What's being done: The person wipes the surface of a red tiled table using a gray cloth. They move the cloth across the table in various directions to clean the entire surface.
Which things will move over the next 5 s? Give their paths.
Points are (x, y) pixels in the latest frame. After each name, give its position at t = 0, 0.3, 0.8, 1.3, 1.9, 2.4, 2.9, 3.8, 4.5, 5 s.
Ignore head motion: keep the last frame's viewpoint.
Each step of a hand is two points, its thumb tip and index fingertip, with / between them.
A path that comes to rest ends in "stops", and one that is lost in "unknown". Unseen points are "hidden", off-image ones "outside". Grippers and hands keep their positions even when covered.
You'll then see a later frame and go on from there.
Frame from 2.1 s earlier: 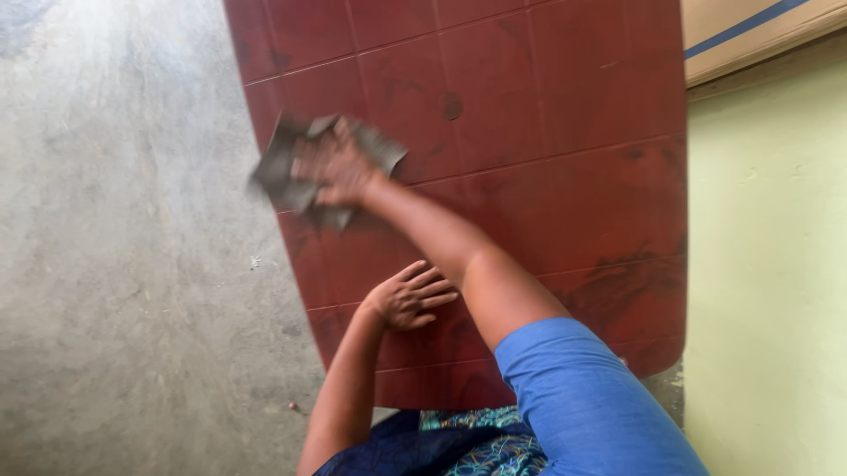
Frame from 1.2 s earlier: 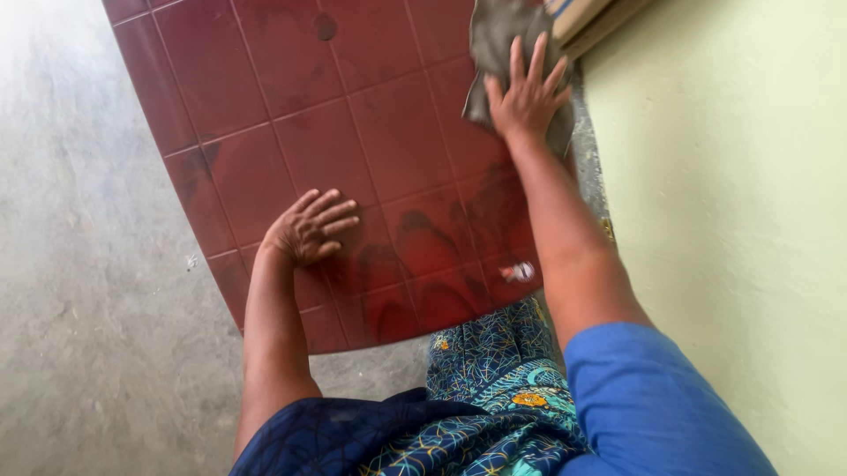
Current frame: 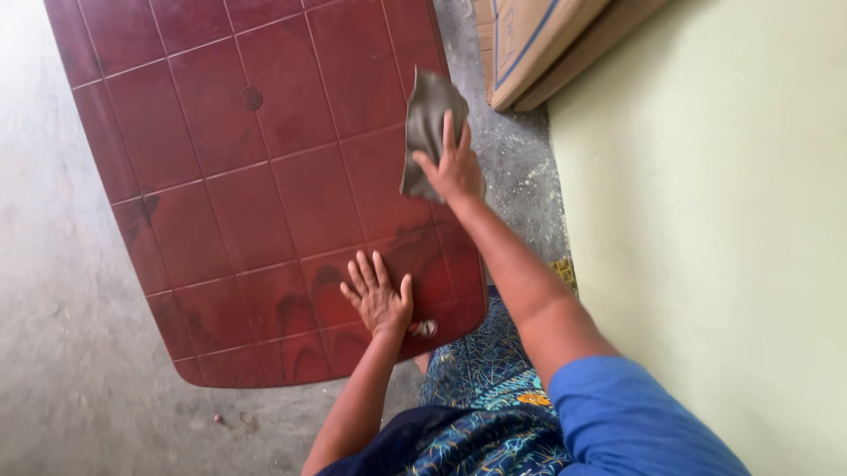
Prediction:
gray cloth: (438, 139) (413, 27) (441, 116) (444, 266) outside outside outside (419, 287) (240, 47) outside
left hand: (407, 276)/(372, 253) (410, 274)/(375, 253) (410, 276)/(375, 254) (410, 272)/(375, 250) (408, 244)/(367, 233) (393, 177)/(346, 194) (396, 185)/(350, 201) (405, 289)/(381, 308) (321, 183)/(299, 213) (317, 174)/(292, 207)
right hand: (415, 156)/(452, 113) (402, 22)/outside (435, 118)/(451, 90) (440, 288)/(438, 245) outside unknown

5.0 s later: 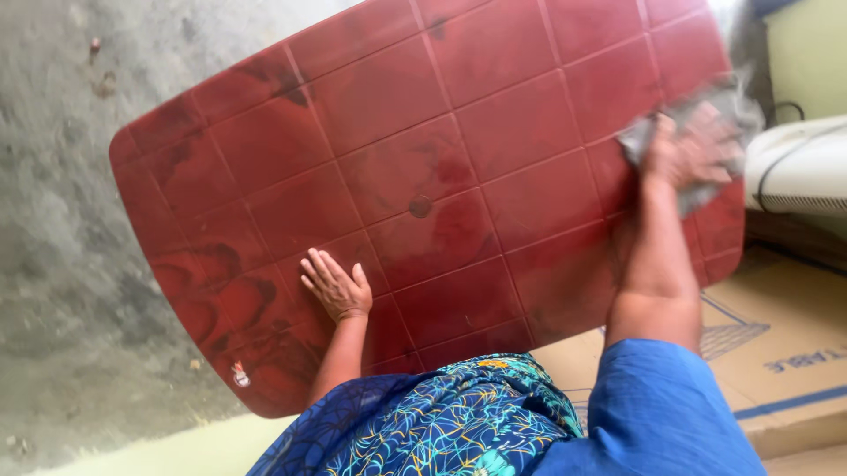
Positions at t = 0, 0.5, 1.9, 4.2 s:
gray cloth: (688, 143) (251, 243) (684, 83) (153, 147)
left hand: (359, 263)/(320, 251) (363, 264)/(322, 252) (357, 265)/(321, 250) (261, 355)/(232, 332)
right hand: (652, 113)/(702, 100) (261, 285)/(234, 256) (685, 50)/(719, 43) (107, 162)/(115, 131)

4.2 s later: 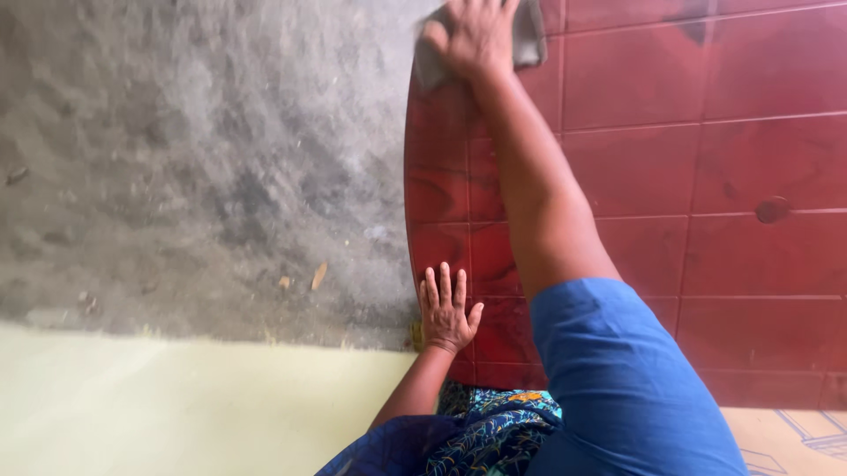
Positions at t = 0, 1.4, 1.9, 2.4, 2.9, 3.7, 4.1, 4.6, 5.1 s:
gray cloth: (479, 37) (431, 123) (542, 22) (490, 101) (466, 64) outside outside (541, 114) (571, 200)
left hand: (481, 307)/(461, 273) (260, 266)/(256, 244) (229, 134)/(226, 115) (279, 7)/outside outside outside outside outside outside
right hand: (424, 37)/(447, 5) (394, 154)/(396, 116) outside/(526, 10) (445, 87)/(488, 67) (417, 29)/(474, 12) outside outside (563, 69)/(582, 124) (623, 187)/(592, 236)

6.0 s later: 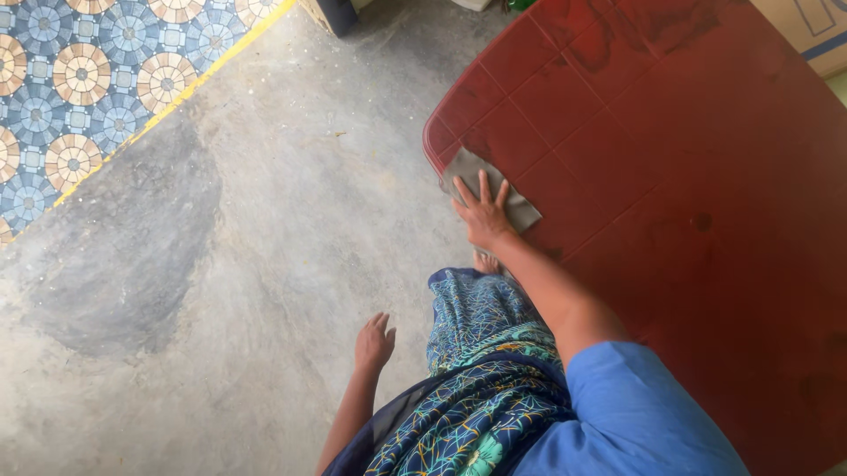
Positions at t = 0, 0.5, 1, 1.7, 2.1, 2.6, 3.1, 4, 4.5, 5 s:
gray cloth: (487, 194) (462, 107) (695, 149) (704, 213) (556, 14) outside outside (705, 333) (503, 146) (530, 228)
left hand: (395, 329)/(388, 313) (396, 265)/(391, 250) (487, 122)/(481, 90) (501, 126)/(509, 90) (505, 123)/(513, 86) (498, 130)/(505, 95) (513, 124)/(527, 84) (502, 127)/(514, 89) (482, 120)/(489, 91) (498, 210)/(508, 173)
right hand: (473, 222)/(454, 202) (429, 112)/(434, 85) (676, 128)/(710, 126) (706, 173)/(737, 199) (530, 10)/outside outside (841, 126)/outside (697, 306)/(729, 335) (470, 133)/(507, 119) (498, 223)/(529, 211)

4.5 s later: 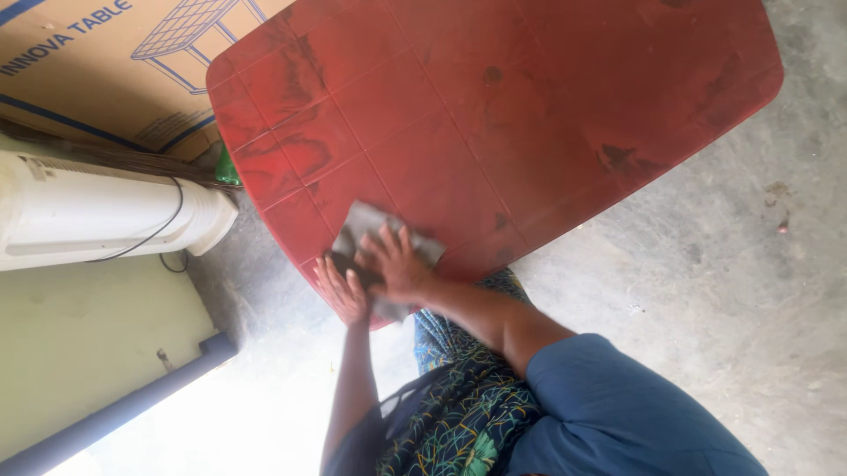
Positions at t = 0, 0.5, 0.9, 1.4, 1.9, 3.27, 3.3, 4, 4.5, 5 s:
gray cloth: (384, 258) (468, 239) (656, 123) (752, 28) (557, 28) outside outside (325, 234) (442, 164) outside
left hand: (354, 271)/(328, 260) (443, 264)/(409, 248) (493, 185)/(447, 166) (500, 186)/(444, 158) (498, 195)/(444, 170) outside outside (331, 215)/(299, 220) (470, 143)/(436, 136) outside
right hand: (366, 290)/(359, 249) (458, 270)/(451, 237) (630, 140)/(650, 111) (742, 9)/outside (527, 50)/(536, 12) (550, 38)/(562, 2) (550, 38)/(562, 2) (551, 34)/outside (597, 9)/outside outside

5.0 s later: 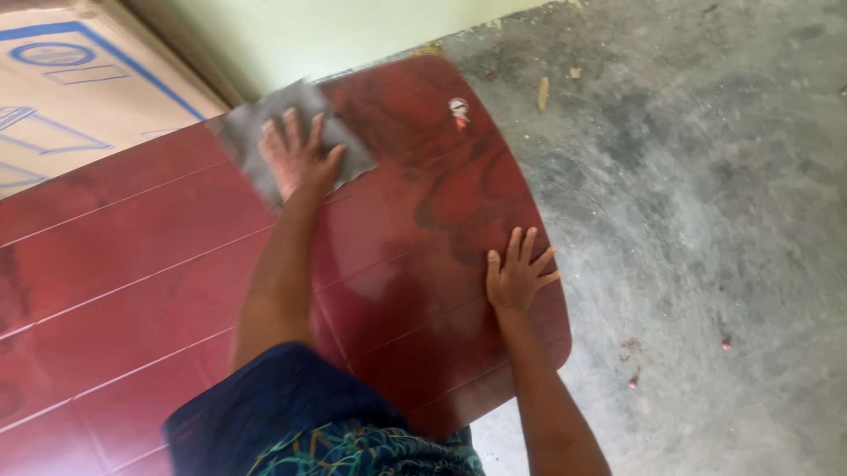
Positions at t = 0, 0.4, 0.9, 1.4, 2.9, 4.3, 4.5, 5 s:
gray cloth: (291, 143) (479, 189) (276, 408) (30, 377) outside (498, 360) (416, 404) outside
left hand: (344, 150)/(320, 115) (511, 217)/(513, 179) (312, 436)/(303, 396) (68, 340)/(18, 347) outside (524, 410)/(535, 376) (452, 448)/(454, 409) outside/(215, 475)
right hand: (491, 252)/(518, 230) (505, 255)/(530, 236) (501, 252)/(530, 236) (489, 252)/(525, 236) (488, 252)/(524, 234) (572, 373)/(595, 357) (501, 395)/(523, 369) outside

